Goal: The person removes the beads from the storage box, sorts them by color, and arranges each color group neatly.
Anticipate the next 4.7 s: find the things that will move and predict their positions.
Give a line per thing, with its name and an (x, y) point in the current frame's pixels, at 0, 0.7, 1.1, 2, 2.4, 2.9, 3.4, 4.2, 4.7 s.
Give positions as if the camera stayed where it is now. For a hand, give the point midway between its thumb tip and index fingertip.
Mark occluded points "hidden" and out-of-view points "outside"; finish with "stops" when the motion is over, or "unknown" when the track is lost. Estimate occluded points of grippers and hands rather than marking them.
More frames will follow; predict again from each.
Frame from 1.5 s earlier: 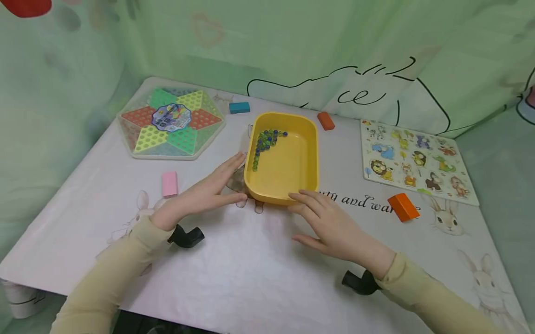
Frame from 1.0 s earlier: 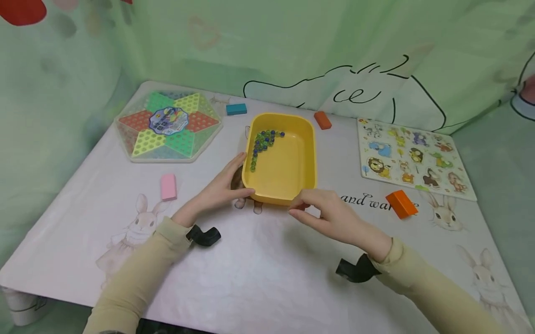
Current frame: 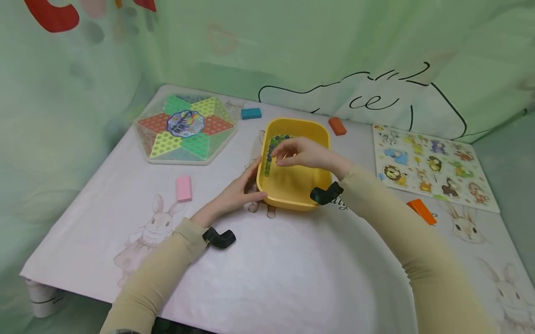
green glass bead: (267, 174) (267, 174) (266, 174) (267, 181) (254, 218) (254, 222) stops
right hand: (288, 161) (280, 171) (278, 173) (281, 182) (267, 220) (266, 223) (264, 223) (283, 162) (284, 162)

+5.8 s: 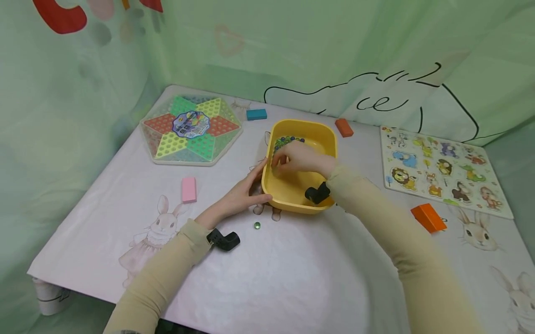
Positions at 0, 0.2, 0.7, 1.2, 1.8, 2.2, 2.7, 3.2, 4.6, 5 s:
green glass bead: (273, 167) (274, 167) (274, 185) (267, 222) (265, 227) stops
right hand: (286, 169) (288, 166) (287, 186) (279, 223) (277, 228) (277, 228) (276, 228) (285, 226) (285, 166) (288, 162)

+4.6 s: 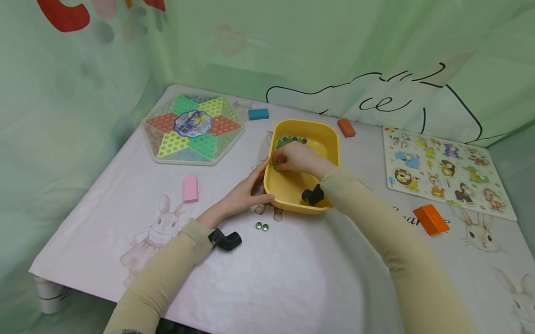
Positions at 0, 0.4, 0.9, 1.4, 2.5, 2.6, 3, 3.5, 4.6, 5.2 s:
green glass bead: (276, 166) (276, 162) (275, 175) (273, 229) stops
right hand: (287, 166) (290, 162) (288, 176) (286, 231) (284, 229) (284, 230) (280, 232) (294, 165) (288, 164) (299, 159)

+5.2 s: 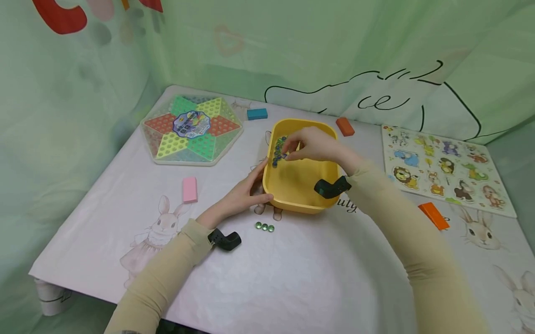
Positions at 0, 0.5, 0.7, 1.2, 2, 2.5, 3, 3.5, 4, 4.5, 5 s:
blue glass bead: (283, 156) (269, 206) (260, 226) (254, 239) stops
light blue glass bead: hidden hidden hidden hidden hidden hidden hidden hidden (275, 178) (284, 176) (277, 222)
right hand: (298, 158) (281, 208) (273, 228) (267, 241) (266, 237) (290, 173) (286, 185) (284, 191) (289, 177) (298, 176) (291, 222)

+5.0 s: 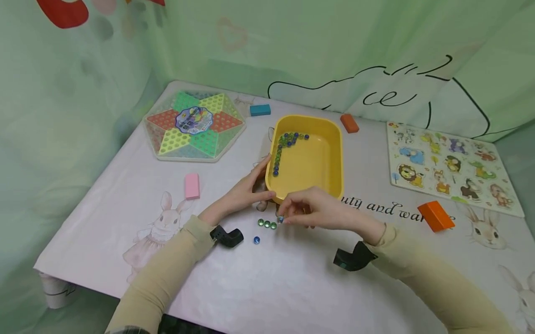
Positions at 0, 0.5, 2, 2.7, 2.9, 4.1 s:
light blue glass bead: (280, 220) (265, 240) stops
blue glass bead: (275, 173) (275, 173) (275, 173) (275, 176) (274, 178) (280, 201)
right hand: (294, 221) (278, 242) (297, 170) (287, 175) (286, 177) (294, 201)

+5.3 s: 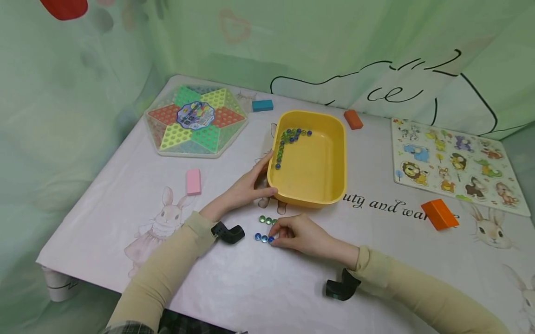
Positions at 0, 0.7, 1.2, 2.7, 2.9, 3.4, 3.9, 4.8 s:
blue glass bead: (278, 166) (278, 166) (278, 166) (282, 159) (280, 166) (280, 208) (281, 241) (278, 242)
right hand: (284, 241) (300, 207) (297, 162) (296, 160) (295, 167) (294, 209) (295, 243) (291, 243)

